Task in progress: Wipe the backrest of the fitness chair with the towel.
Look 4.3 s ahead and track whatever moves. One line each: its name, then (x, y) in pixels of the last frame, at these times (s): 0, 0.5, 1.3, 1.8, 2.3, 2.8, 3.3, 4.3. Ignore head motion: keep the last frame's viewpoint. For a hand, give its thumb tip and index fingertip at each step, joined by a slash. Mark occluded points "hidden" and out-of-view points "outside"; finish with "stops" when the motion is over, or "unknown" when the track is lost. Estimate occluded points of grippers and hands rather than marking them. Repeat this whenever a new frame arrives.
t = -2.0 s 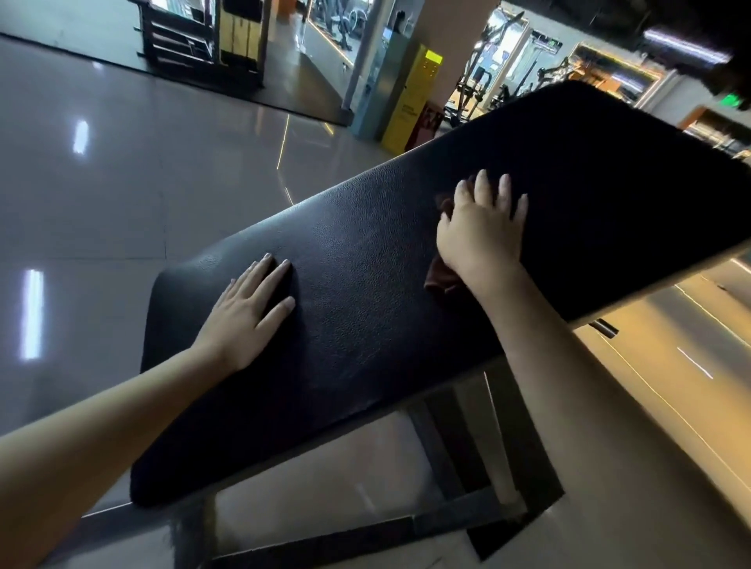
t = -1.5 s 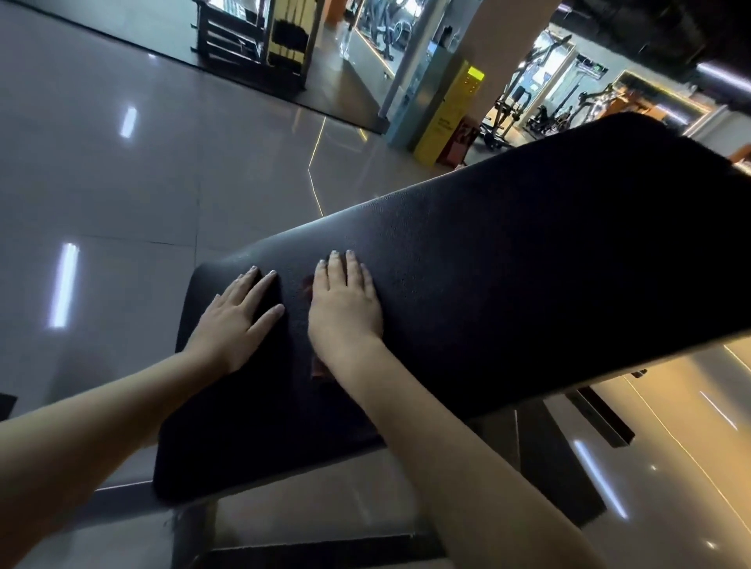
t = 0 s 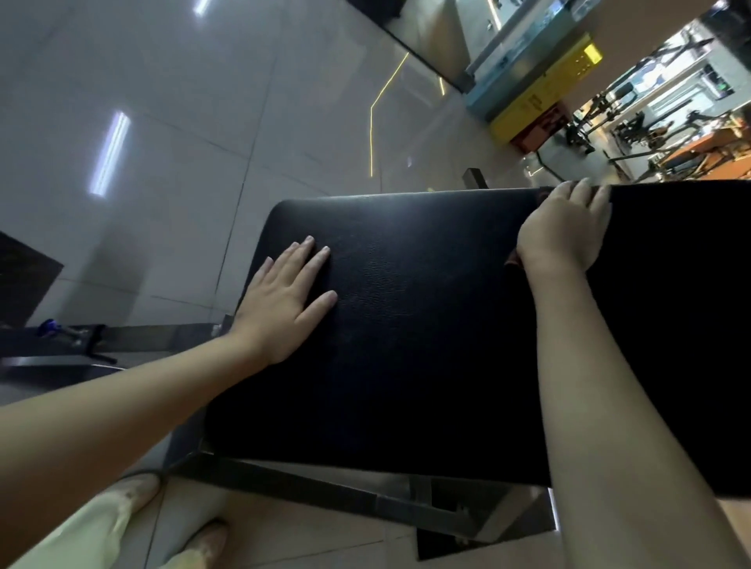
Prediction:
dark reddish-brown towel: (520, 251) (398, 326) (328, 349) (564, 354) (305, 396) (426, 312) (396, 298) (325, 233)
left hand: (330, 292)/(324, 243) (331, 294)/(326, 249) (322, 300)/(316, 253) (311, 384)/(298, 313) (282, 427)/(277, 343) (281, 422)/(276, 335) (309, 343)/(287, 279) (281, 267)/(282, 242)
right hand: (551, 205)/(578, 180) (410, 297)/(415, 251) (353, 355)/(365, 313) (599, 333)/(650, 300) (309, 342)/(310, 296) (458, 261)/(479, 228) (397, 289)/(387, 252) (313, 234)/(337, 197)

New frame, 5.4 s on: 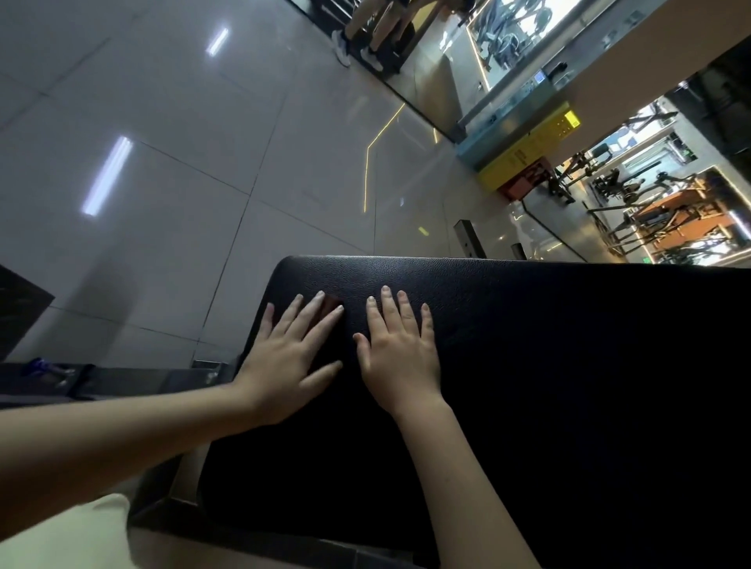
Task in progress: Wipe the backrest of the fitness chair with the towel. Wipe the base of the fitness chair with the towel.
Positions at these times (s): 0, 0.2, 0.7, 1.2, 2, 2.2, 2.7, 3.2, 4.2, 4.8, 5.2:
dark reddish-brown towel: (326, 310) (312, 291) (350, 297) (387, 384) (296, 520) (283, 368) (262, 539) (286, 545) hidden hidden outside
left hand: (337, 367)/(337, 310) (317, 271)/(299, 245) (354, 296)/(368, 256) (357, 461)/(391, 398) (323, 482)/(370, 435) (274, 358)/(282, 308) (294, 512)/(320, 447) (300, 495)/(323, 434) unknown
right hand: (356, 335)/(372, 309) (359, 341)/(373, 327) (392, 387)/(404, 349) (439, 394)/(425, 337) (421, 450)/(421, 390) (419, 472)/(417, 400) (386, 484)/(408, 417) outside/(388, 489) unknown

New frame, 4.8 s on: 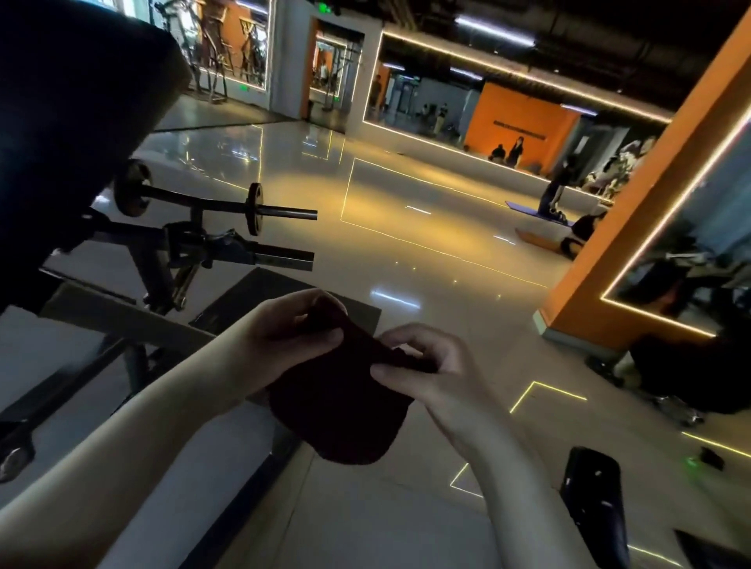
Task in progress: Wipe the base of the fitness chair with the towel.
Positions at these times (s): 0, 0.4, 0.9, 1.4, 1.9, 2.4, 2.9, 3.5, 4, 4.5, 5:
dark reddish-brown towel: (340, 397) (369, 281) (319, 241) (320, 211) (328, 170) (344, 184) (337, 127) (280, 107) (151, 40) (119, 15) (55, 32)
left hand: (349, 336)/(349, 333) (372, 255)/(381, 256) (334, 219)/(341, 212) (307, 198)/(309, 188) (307, 154)/(305, 140) (341, 166)/(343, 176) (320, 110)/(308, 67) (266, 95)/(270, 78) (229, 80)/(240, 60) (182, 94)/(146, 42) (169, 64)/(148, 10)
right hand: (367, 371)/(369, 349) (376, 247)/(379, 224) (343, 227)/(343, 224) (341, 207)/(347, 203) (343, 172)/(348, 148) (343, 162)/(332, 160) (351, 105)/(357, 72) (298, 99)/(283, 102) (143, 4)/(143, 9) outside outside

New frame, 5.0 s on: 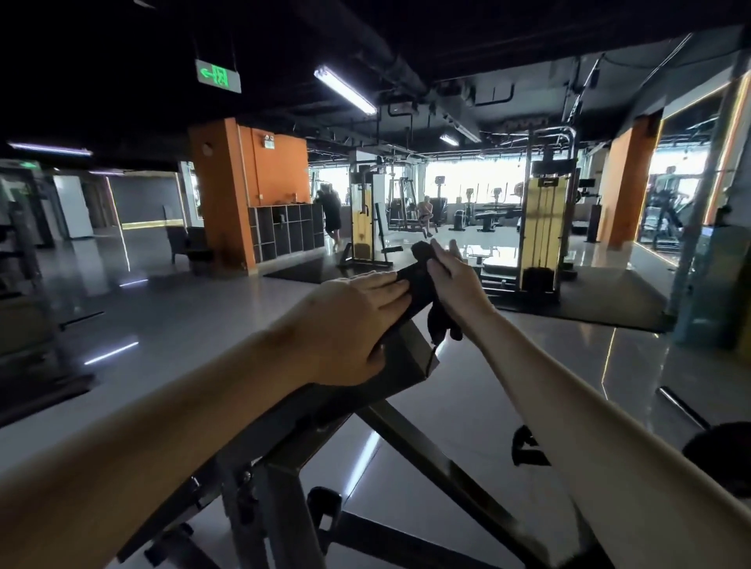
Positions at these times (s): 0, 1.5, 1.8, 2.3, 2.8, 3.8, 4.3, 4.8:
dark reddish-brown towel: (434, 291) (415, 320) (431, 310) (442, 265) (455, 309) (430, 288) (454, 293) (411, 309)
left hand: (402, 333)/(432, 272) (387, 338)/(398, 295) (383, 338)/(397, 294) (383, 334)/(400, 293) (376, 337)/(398, 291) (381, 334)/(394, 293) (378, 332)/(395, 292) (382, 334)/(399, 290)
right hand: (429, 260)/(432, 239) (409, 283)/(400, 254) (424, 280)/(408, 255) (451, 266)/(438, 251) (443, 273)/(431, 254) (425, 283)/(416, 262) (440, 259)/(432, 238) (411, 287)/(400, 259)

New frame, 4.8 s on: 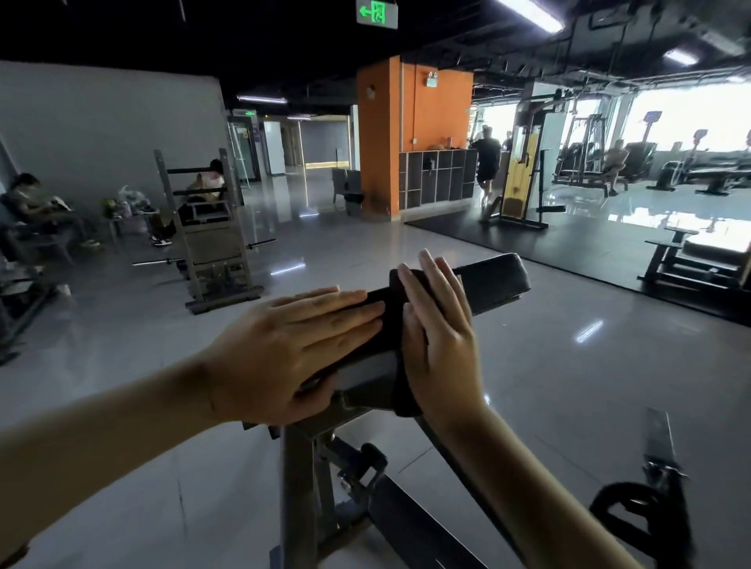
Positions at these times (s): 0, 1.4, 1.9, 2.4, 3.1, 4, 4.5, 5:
dark reddish-brown towel: (401, 334) (289, 341) (268, 356) (255, 360) (284, 345) (282, 342) (298, 357) (338, 329)
left hand: (342, 361)/(379, 312) (327, 398)/(250, 317) (328, 404)/(267, 332) (238, 390)/(192, 312) (276, 370)/(283, 320) (326, 367)/(354, 338) (412, 381)/(404, 285) (314, 421)/(319, 334)
right hand: (409, 307)/(404, 269) (313, 348)/(277, 315) (269, 379)/(236, 361) (249, 355)/(239, 286) (359, 356)/(372, 292) (371, 390)/(365, 296) (399, 348)/(399, 284) (330, 334)/(365, 282)

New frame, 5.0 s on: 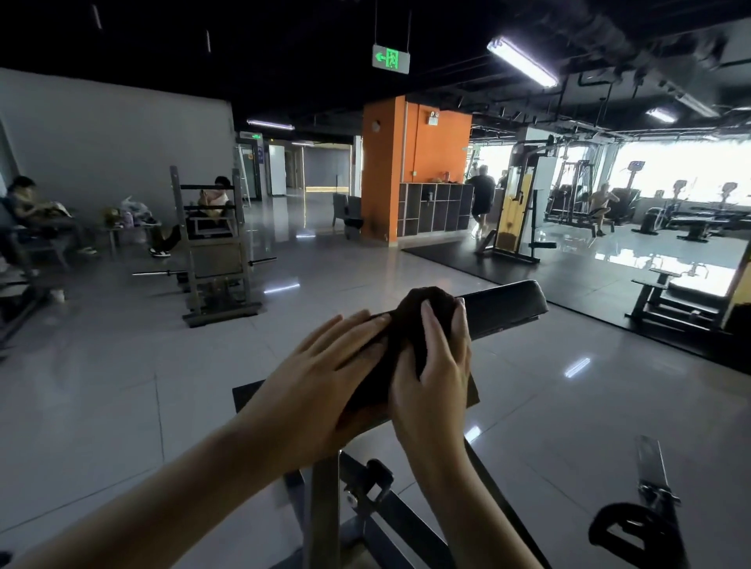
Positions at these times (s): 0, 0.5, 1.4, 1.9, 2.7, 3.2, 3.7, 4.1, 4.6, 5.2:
dark reddish-brown towel: (405, 331) (424, 333) (466, 308) (511, 299) (476, 306) (489, 312) (440, 316) (380, 339) (490, 315) (318, 510)
left hand: (384, 406)/(392, 334) (374, 379)/(394, 341) (411, 365)/(439, 323) (412, 361)/(434, 324) (416, 364)/(430, 318) (386, 367)/(390, 311) (374, 370)/(355, 301) (387, 377)/(367, 303) (383, 394)/(406, 328) (295, 500)/(315, 456)
right hand: (396, 335)/(424, 295) (421, 333)/(415, 300) (461, 318)/(465, 289) (513, 295)/(519, 276) (475, 311)/(475, 286) (493, 296)/(492, 269) (454, 324)/(446, 290) (388, 348)/(388, 310) (491, 317)/(499, 289) (304, 529)/(293, 472)

